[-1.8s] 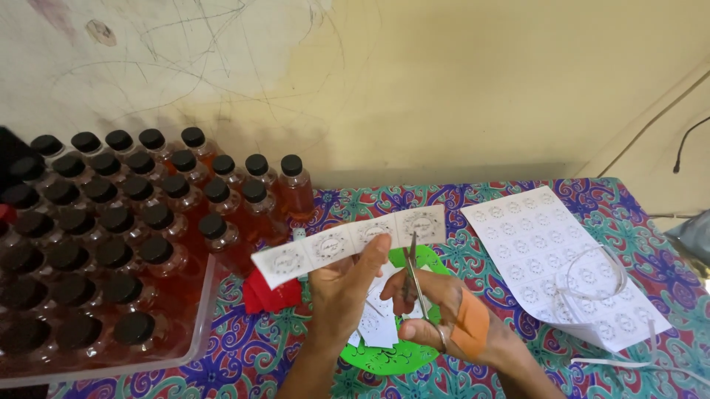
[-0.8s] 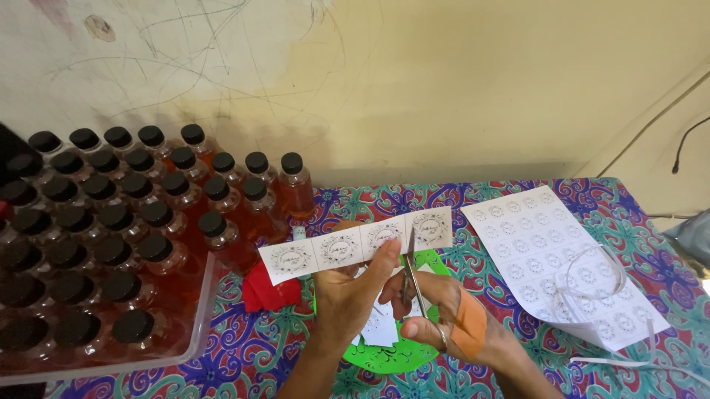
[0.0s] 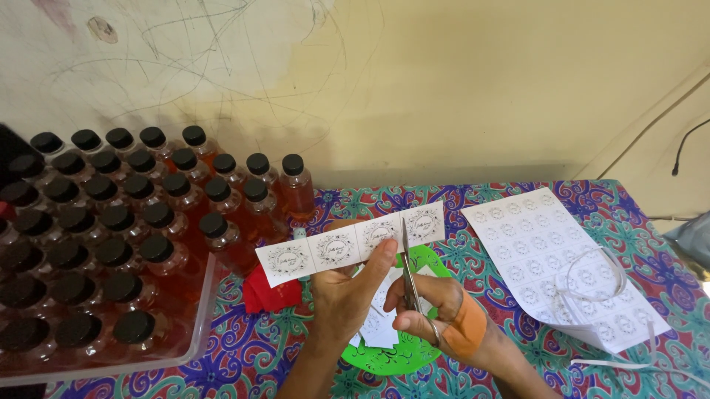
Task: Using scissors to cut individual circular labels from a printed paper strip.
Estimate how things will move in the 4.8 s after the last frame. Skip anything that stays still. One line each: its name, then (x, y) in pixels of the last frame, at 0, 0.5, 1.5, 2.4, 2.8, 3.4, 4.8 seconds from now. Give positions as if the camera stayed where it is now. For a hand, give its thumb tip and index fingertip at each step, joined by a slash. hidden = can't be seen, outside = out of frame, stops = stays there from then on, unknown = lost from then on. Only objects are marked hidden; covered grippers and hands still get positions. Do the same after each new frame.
metal scissors: (409, 277) (408, 276) (420, 281) (415, 273) (425, 275) (422, 273) (454, 249)
printed paper label strip: (353, 243) (352, 243) (366, 254) (367, 256) (378, 259) (372, 257) (356, 257)
left hand: (392, 247)/(377, 235) (391, 246)/(377, 235) (402, 257)/(384, 237) (402, 254)/(387, 233) (412, 264)/(394, 237) (409, 261)/(392, 233) (415, 261)/(397, 239)
right hand: (396, 319)/(390, 313) (394, 319)/(391, 313) (407, 319)/(397, 310) (395, 318)/(398, 314) (414, 314)/(413, 315) (405, 309)/(403, 306) (421, 287)/(420, 280)

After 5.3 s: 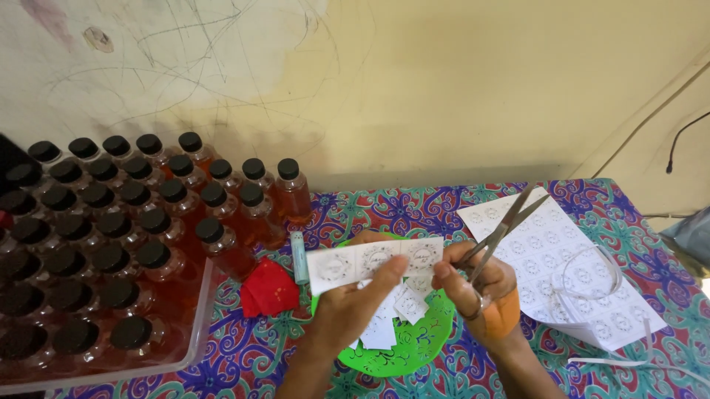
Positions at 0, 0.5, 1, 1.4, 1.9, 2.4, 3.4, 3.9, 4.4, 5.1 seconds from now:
metal scissors: (491, 241) (399, 297) (404, 290) (402, 289) (401, 287) (401, 286) (400, 285) (404, 284) (402, 282) (411, 284)
printed paper label strip: (375, 262) (335, 241) (367, 251) (369, 254) (368, 251) (363, 248) (364, 250) (369, 253) (366, 253) (376, 257)
left hand: (402, 264)/(403, 257) (353, 238)/(343, 225) (382, 248)/(369, 236) (383, 249)/(373, 242) (381, 248)/(374, 241) (379, 248)/(366, 234) (383, 252)/(365, 234) (387, 256)/(369, 237) (385, 254)/(367, 235) (395, 260)/(379, 238)
right hand: (439, 266)/(437, 274) (393, 345)/(376, 320) (398, 340)/(385, 319) (395, 339)/(381, 318) (393, 333)/(382, 320) (387, 327)/(386, 325) (386, 326)/(393, 330) (387, 324)/(394, 328) (387, 323)/(394, 327) (394, 325)/(397, 321)

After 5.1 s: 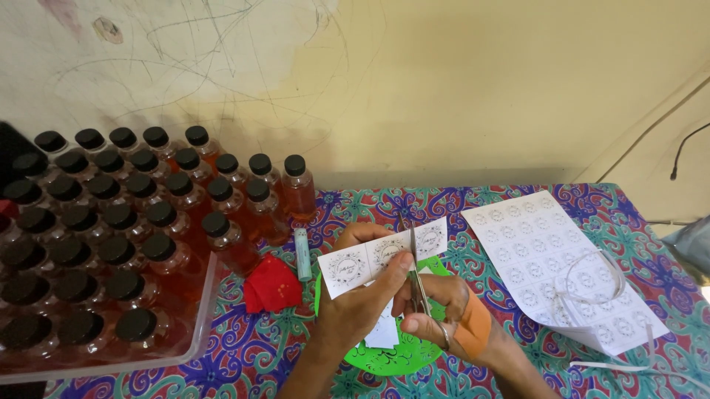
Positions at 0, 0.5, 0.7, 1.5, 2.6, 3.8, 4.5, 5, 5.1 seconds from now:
metal scissors: (418, 283) (416, 280) (415, 280) (421, 278) (422, 275) (492, 238) (407, 289) stops
printed paper label strip: (384, 255) (383, 255) (382, 254) (388, 255) (393, 259) (396, 255) (395, 240) stops
left hand: (403, 258)/(387, 236) (403, 259)/(385, 235) (402, 258)/(385, 235) (408, 261)/(393, 239) (414, 263)/(399, 243) (389, 259)/(384, 240) (388, 248)/(374, 236) stops
right hand: (401, 323)/(403, 320) (397, 320)/(404, 325) (397, 319)/(404, 324) (407, 319)/(406, 319) (408, 313)/(408, 317) (439, 265)/(438, 268) (402, 343)/(383, 314) stops

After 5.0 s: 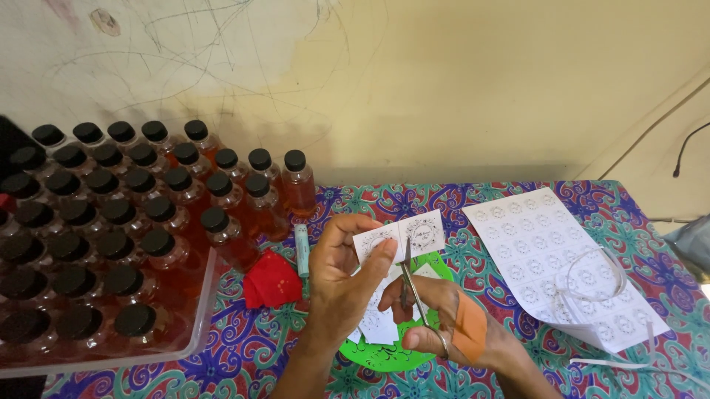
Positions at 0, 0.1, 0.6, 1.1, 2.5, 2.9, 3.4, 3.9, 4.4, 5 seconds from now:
left hand: (390, 244)/(377, 233) (390, 244)/(378, 233) (389, 243)/(377, 230) (387, 242)/(375, 230) (393, 247)/(383, 234) (391, 246)/(379, 232) (390, 247)/(378, 231) (404, 255)/(395, 242) (400, 255)/(392, 239) (398, 252)/(389, 239)
right hand: (407, 338)/(384, 311) (407, 338)/(384, 310) (405, 334)/(384, 313) (399, 329)/(387, 315) (401, 325)/(390, 311) (396, 319)/(391, 311) (393, 317)/(392, 312) (411, 326)/(394, 310) (407, 321)/(397, 310) (397, 316)/(396, 310)

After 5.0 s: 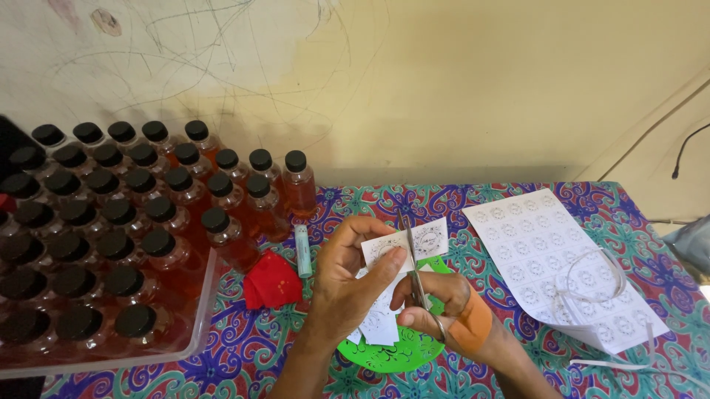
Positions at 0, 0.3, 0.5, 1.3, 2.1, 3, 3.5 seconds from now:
metal scissors: (416, 276) (420, 276) (420, 276) (418, 272) (437, 261) (507, 285) (558, 285)
printed paper label strip: (404, 246) (408, 250) (408, 250) (390, 252) (381, 248) (373, 298) (373, 298)
left hand: (398, 252)/(390, 239) (408, 257)/(400, 244) (407, 258)/(400, 245) (403, 255)/(396, 240) (397, 250)/(390, 239) (336, 280)/(341, 257) (366, 333)/(365, 304)
right hand: (398, 317)/(396, 310) (405, 319)/(400, 309) (406, 319)/(399, 309) (399, 312)/(401, 311) (414, 297)/(405, 292) (489, 303)/(511, 281) (536, 293)/(568, 292)

